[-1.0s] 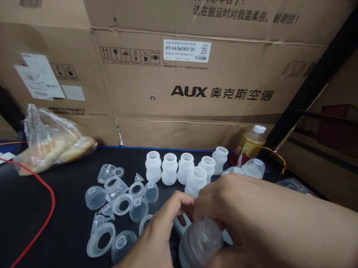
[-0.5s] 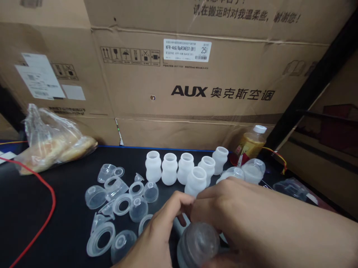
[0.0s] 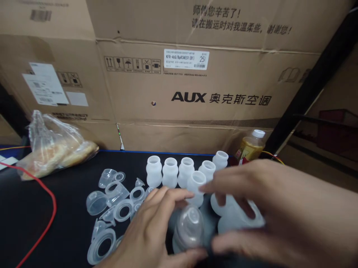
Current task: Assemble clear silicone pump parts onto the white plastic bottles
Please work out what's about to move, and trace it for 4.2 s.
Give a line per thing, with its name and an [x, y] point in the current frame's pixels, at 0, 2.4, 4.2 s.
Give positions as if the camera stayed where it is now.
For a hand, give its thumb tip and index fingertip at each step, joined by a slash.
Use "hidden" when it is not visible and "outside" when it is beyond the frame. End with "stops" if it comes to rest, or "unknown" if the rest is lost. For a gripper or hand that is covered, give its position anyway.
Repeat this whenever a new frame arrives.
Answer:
white baby bottle with clear cap: [189, 234] [171, 180] [171, 180]
white plastic bottle: [196, 188] [186, 244] [190, 243]
translucent collar ring: hidden [152, 234] [194, 224]
left hand: [196, 242]/[193, 196] [150, 240]/[156, 232] [199, 250]/[197, 240]
right hand: [205, 213]/[213, 193] outside/[182, 211] [178, 264]/[183, 254]

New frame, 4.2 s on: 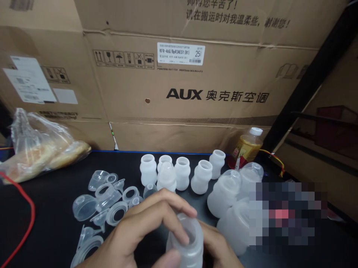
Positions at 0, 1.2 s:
translucent collar ring: [186, 233] [180, 249]
left hand: [191, 264]/[190, 253] outside/[192, 224]
right hand: outside/[176, 264] outside

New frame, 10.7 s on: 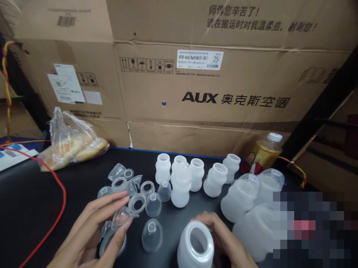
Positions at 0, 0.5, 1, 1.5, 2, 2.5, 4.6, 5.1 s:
white plastic bottle: [195, 248] [194, 254] [193, 257] [193, 261] [193, 261] [193, 262] [195, 262] [195, 255]
translucent collar ring: [199, 239] [196, 241] [193, 240] [194, 246] [194, 246] [195, 247] [199, 249] [199, 245]
clear silicone nipple: hidden [160, 246] [197, 245] [200, 249] [200, 247] [200, 247] [200, 248] [201, 244]
right hand: outside/[188, 235] outside/[185, 238] outside/[186, 235] outside/[185, 236] outside/[185, 238] outside/[185, 235] outside/[202, 256] outside/[197, 248]

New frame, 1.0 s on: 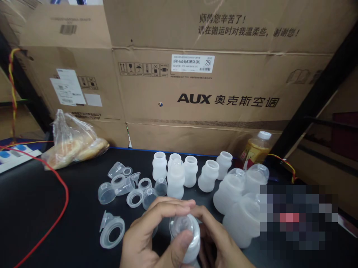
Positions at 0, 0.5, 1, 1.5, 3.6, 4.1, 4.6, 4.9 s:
translucent collar ring: [185, 230] [186, 235] [186, 234] [186, 235] [190, 237] [191, 235] [189, 235] [186, 231]
clear silicone nipple: [183, 226] [185, 230] [186, 228] [185, 228] [191, 236] [193, 233] [190, 232] [185, 223]
clear dome cap: [145, 218] [145, 218] [145, 218] [145, 218] [145, 218] [145, 218] [148, 217] [182, 198]
right hand: outside/[179, 226] outside/[178, 227] outside/[178, 228] outside/[178, 225] outside/[192, 241] outside/[189, 236] outside/[186, 237] outside/[196, 232]

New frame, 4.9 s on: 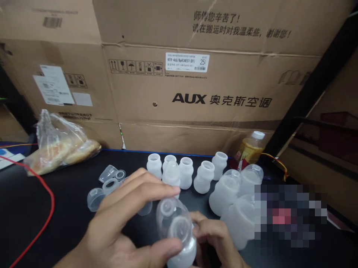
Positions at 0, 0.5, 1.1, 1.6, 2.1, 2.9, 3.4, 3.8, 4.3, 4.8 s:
white plastic bottle: [182, 251] [182, 254] [185, 260] [181, 258] [181, 258] [180, 257] [181, 256] [184, 253] [173, 216] [169, 213]
translucent collar ring: [182, 237] [182, 248] [186, 254] [182, 251] [181, 251] [181, 252] [181, 251] [185, 250] [173, 208] [170, 202]
clear silicone nipple: [181, 229] [181, 238] hidden hidden hidden hidden hidden hidden hidden hidden
clear dome cap: [173, 219] [178, 225] [181, 236] [180, 237] [181, 238] [181, 239] [181, 240] [184, 242] [174, 197] [171, 192]
left hand: [180, 243]/[175, 194] [196, 262]/[195, 211] [196, 266]/[207, 211] [201, 260]/[201, 216] [200, 256]/[201, 215] [188, 258]/[201, 216] [190, 258]/[202, 214] [181, 255]/[200, 215] [184, 216]/[184, 183] [154, 179]/[153, 165]
right hand: outside/[193, 237] outside/[196, 233] outside/[178, 229] outside/[175, 222] outside/[175, 223] outside/[174, 225] outside/[171, 229] outside/[171, 234] unknown

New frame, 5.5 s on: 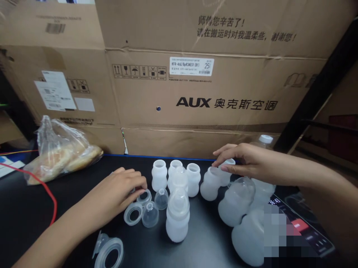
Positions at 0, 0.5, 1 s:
translucent collar ring: [144, 197] [143, 195] [145, 181]
left hand: [144, 189]/[143, 197] [147, 200]/[145, 199] [148, 188]/[145, 183]
right hand: [218, 167]/[213, 170] [216, 179]/[217, 178] [217, 180]/[225, 186]

